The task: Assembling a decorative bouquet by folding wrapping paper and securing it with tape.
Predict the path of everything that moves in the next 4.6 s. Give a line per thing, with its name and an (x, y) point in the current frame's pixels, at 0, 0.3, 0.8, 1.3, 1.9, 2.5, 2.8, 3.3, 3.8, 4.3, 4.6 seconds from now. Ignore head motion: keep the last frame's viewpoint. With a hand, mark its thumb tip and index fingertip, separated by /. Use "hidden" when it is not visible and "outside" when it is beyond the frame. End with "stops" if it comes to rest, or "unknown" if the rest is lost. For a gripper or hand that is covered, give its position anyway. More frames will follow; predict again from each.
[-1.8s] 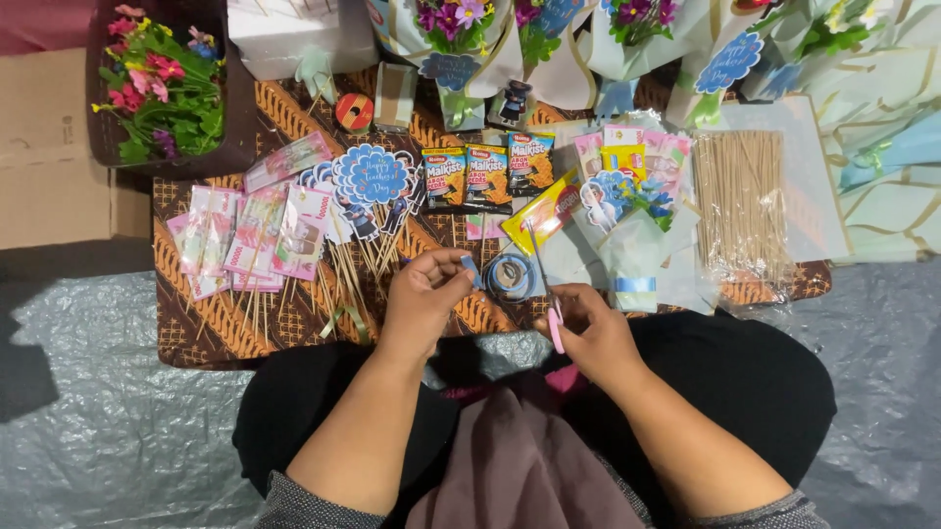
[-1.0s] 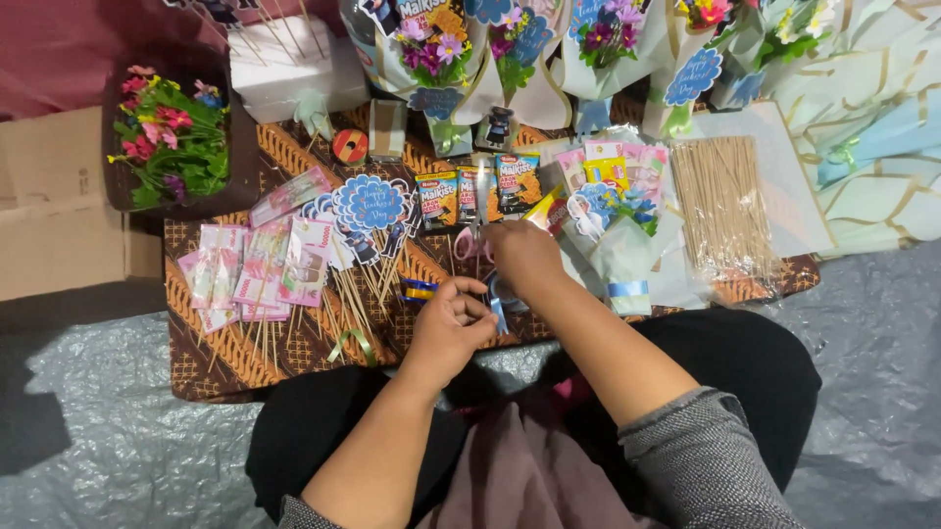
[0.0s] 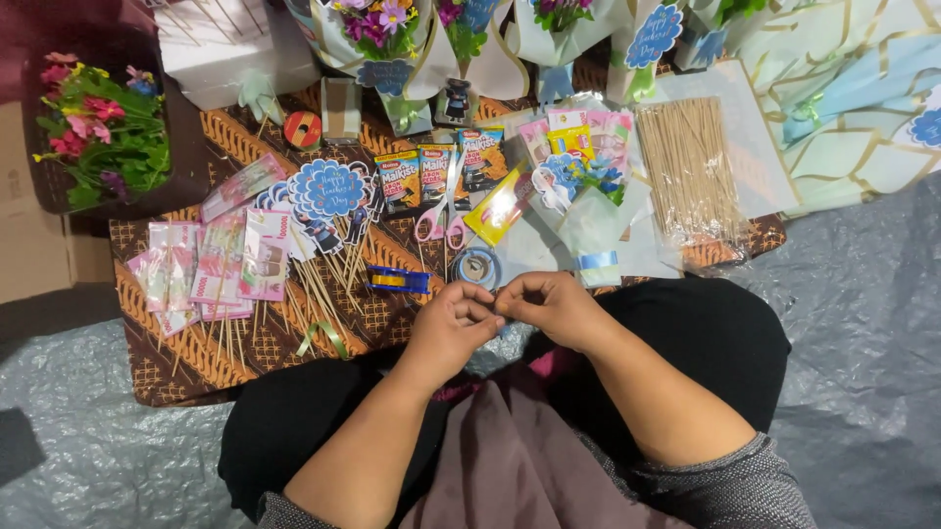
pink-handled scissors: (445, 201) (445, 201) (445, 201) (445, 201) (445, 201) (445, 201) (445, 201) (445, 201) (427, 213) (473, 261) (551, 333)
short blue ribbon piece: (497, 309) (499, 314) (501, 318) (501, 326) (501, 329) (502, 325) (493, 307) (467, 280) (368, 231) (392, 231) (448, 259)
left hand: (498, 323)/(489, 301) (498, 325)/(493, 306) (496, 332)/(495, 314) (495, 338)/(497, 321) (495, 342)/(494, 320) (492, 326)/(494, 319) (488, 315)/(490, 310) (449, 295)/(453, 288) (356, 248)/(359, 250) (376, 247)/(377, 251) (436, 270)/(435, 272)
right hand: (503, 308)/(499, 307) (506, 309)/(503, 311) (508, 315)/(509, 322) (512, 322)/(513, 330) (510, 326)/(516, 333) (512, 319)/(512, 325) (507, 314)/(506, 320) (486, 281)/(483, 277) (432, 208)/(453, 192) (483, 249)/(473, 238) (550, 329)/(521, 303)

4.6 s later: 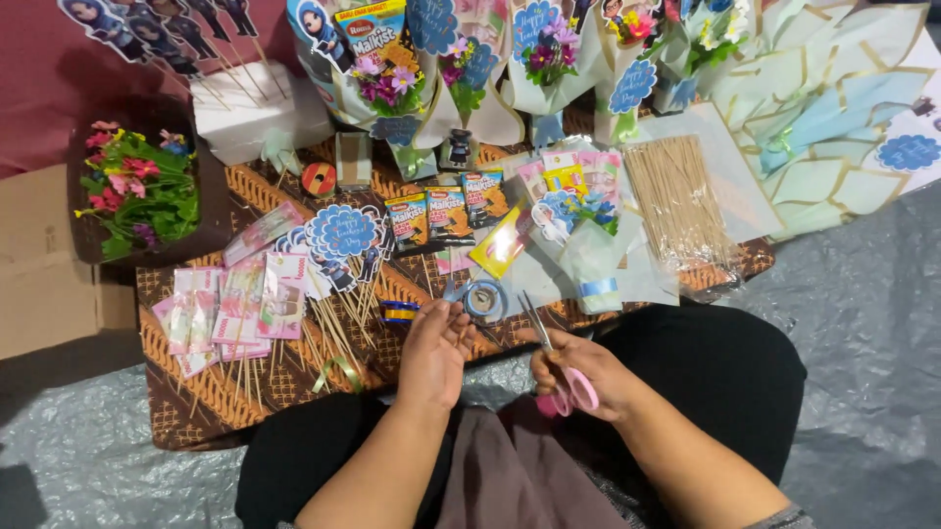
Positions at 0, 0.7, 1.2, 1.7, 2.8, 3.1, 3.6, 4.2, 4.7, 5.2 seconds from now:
pink-handled scissors: (551, 357) (534, 374) (529, 370) (534, 371) (534, 372) (555, 294) (480, 264) stops
short blue ribbon piece: (453, 292) (511, 330) (504, 329) (512, 329) (504, 328) (495, 321) (499, 319) (527, 353) (549, 370) (574, 313)
left hand: (442, 303)/(442, 305) (500, 336)/(500, 339) (505, 340)/(502, 341) (505, 340)/(505, 343) (503, 342)/(493, 352) (495, 336)/(486, 342) (484, 328)/(487, 332) (515, 369)/(514, 365) (532, 385)/(527, 382) (550, 324)/(548, 315)
right hand: (552, 356)/(523, 332) (527, 358)/(503, 332) (531, 353)/(514, 316) (528, 361)/(507, 324) (531, 341)/(513, 305) (542, 310)/(550, 261) (515, 328)/(516, 294) (566, 317)/(566, 310) (547, 384)/(550, 376) (594, 315)/(596, 314)

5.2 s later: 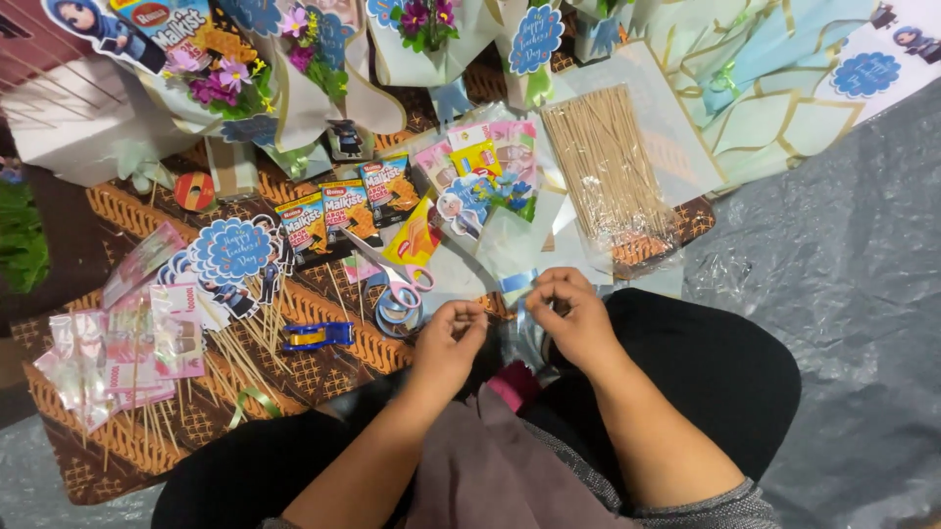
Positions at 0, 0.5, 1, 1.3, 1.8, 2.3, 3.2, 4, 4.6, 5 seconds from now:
short blue ribbon piece: (509, 310) (513, 296) (517, 295) (522, 304) (524, 349) (512, 382) (500, 386) (409, 349) (206, 360) (254, 349)
wrapped money and snack bouquet with blue flowers: (491, 201) (497, 199) (488, 200) (512, 194) (508, 230) (487, 272) (478, 276) (323, 248) (2, 289) (70, 282)
left hand: (483, 326)/(482, 314) (515, 287)/(487, 276) (510, 280)/(488, 279) (518, 298)/(493, 270) (530, 346)/(492, 280) (516, 374)/(477, 315) (508, 380)/(471, 321) (403, 350)/(366, 305) (196, 361)/(127, 337) (241, 349)/(194, 308)
right hand: (531, 310)/(533, 309) (525, 289)/(533, 282) (523, 291)/(539, 270) (529, 301)/(549, 281) (527, 335)/(552, 311) (523, 361)/(542, 321) (501, 364)/(529, 330) (509, 325)/(513, 301) (409, 379)/(409, 364) (363, 353)/(359, 307)

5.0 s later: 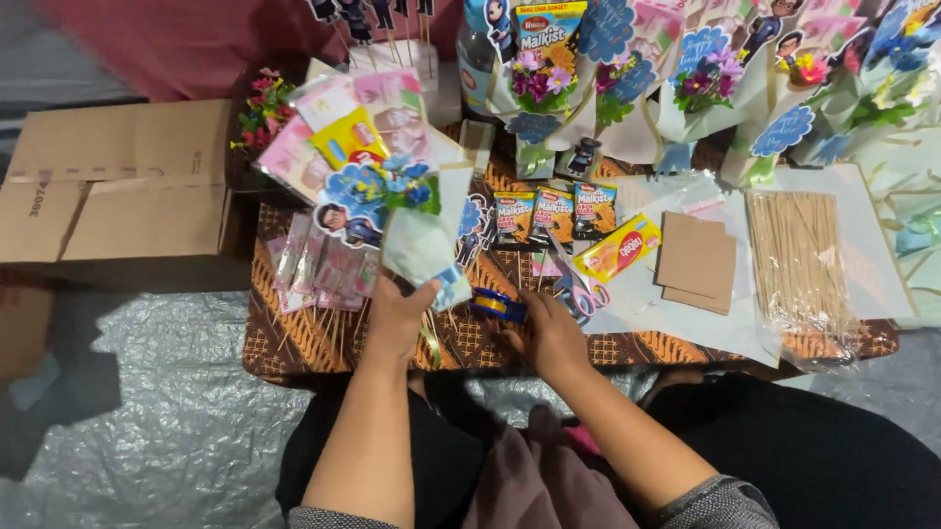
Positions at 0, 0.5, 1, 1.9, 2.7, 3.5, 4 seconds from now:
short blue ribbon piece: (444, 291) (501, 302) (516, 308) (516, 303) (548, 324) (526, 320) (496, 346)
wrapped money and snack bouquet with blue flowers: (385, 185) (462, 202) (481, 208) (481, 203) (536, 210) (521, 204) (492, 208)
blue tape dispenser: (498, 306) hidden hidden (518, 324) hidden hidden hidden
left hand: (441, 285)/(412, 243) (502, 301)/(479, 255) (519, 307)/(494, 258) (521, 301)/(494, 255) (547, 319)/(522, 282) (531, 315)/(534, 282) (498, 341)/(520, 292)
right hand: (509, 333)/(522, 293) (513, 328)/(525, 312) (526, 323)/(529, 316) (525, 344)/(538, 331) (592, 332)/(593, 305) (580, 334)/(576, 304) (573, 340)/(581, 301)

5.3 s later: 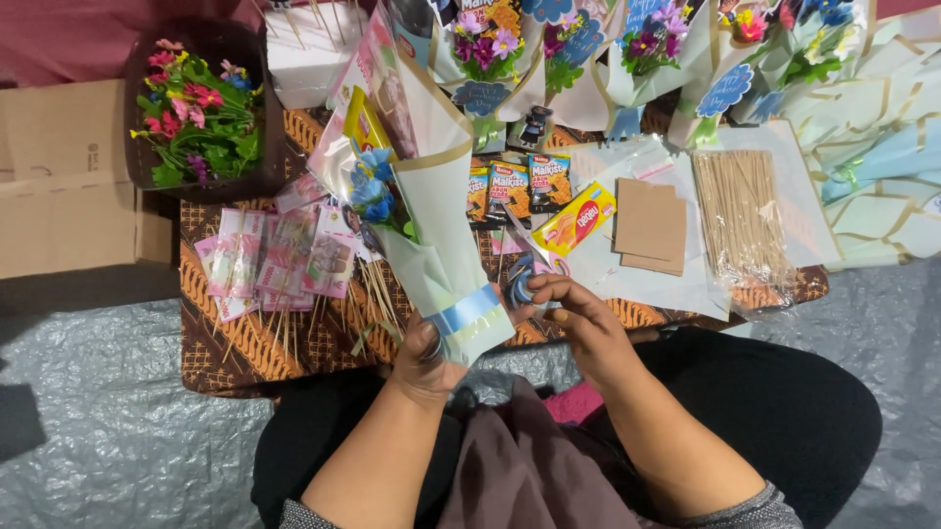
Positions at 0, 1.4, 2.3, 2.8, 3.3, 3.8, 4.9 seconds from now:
short blue ribbon piece: (438, 334) (509, 339) (510, 336) (504, 329) (513, 341) (524, 346) (592, 359)
wrapped money and snack bouquet with blue flowers: (404, 191) (516, 213) (510, 207) (501, 205) (503, 209) (498, 218) (573, 267)
left hand: (433, 328)/(467, 264) (528, 339)/(495, 288) (522, 331)/(486, 279) (516, 335)/(485, 278) (513, 333)/(489, 273) (517, 333)/(487, 275) (577, 354)/(554, 318)
right hand: (551, 311)/(534, 304) (525, 328)/(539, 330) (518, 324)/(533, 324) (504, 315)/(550, 287) (521, 321)/(558, 278) (558, 321)/(580, 285) (624, 356)/(608, 304)

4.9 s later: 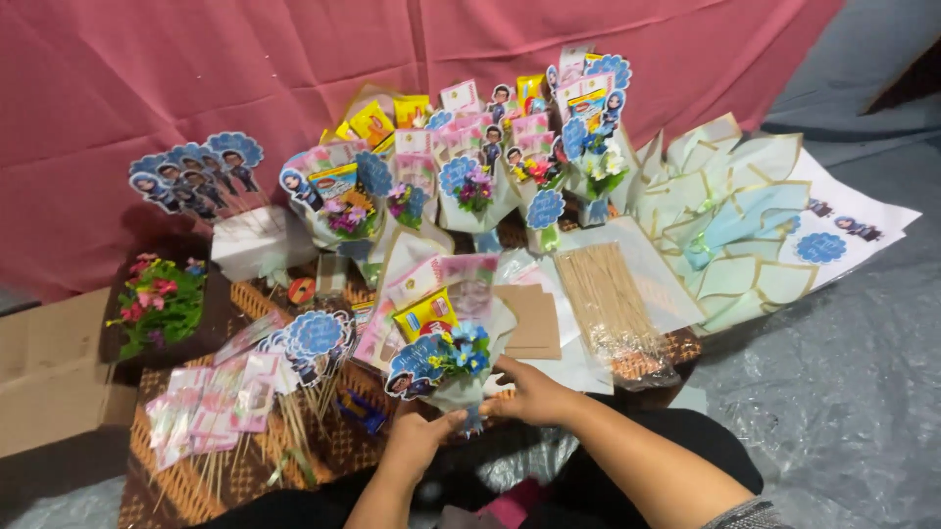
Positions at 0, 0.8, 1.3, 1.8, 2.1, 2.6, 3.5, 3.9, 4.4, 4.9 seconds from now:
short blue ribbon piece: (472, 420) (637, 277) (540, 287) (485, 280) (491, 275) hidden hidden (493, 285) stops
wrapped money and snack bouquet with blue flowers: (444, 345) (700, 198) (554, 215) (479, 211) (488, 212) (497, 232) (484, 226) (483, 224) stops
left hand: (459, 418)/(446, 392) (550, 353)/(538, 320) (547, 364)/(530, 334) stops
right hand: (488, 410)/(475, 370) (658, 266)/(661, 250) (550, 277)/(556, 258) (491, 267)/(498, 245) (500, 265)/(505, 247) (515, 272)/(516, 242) (497, 266)/(504, 254) (495, 272)/(503, 256) (498, 269)/(506, 246) (506, 268)/(516, 241)

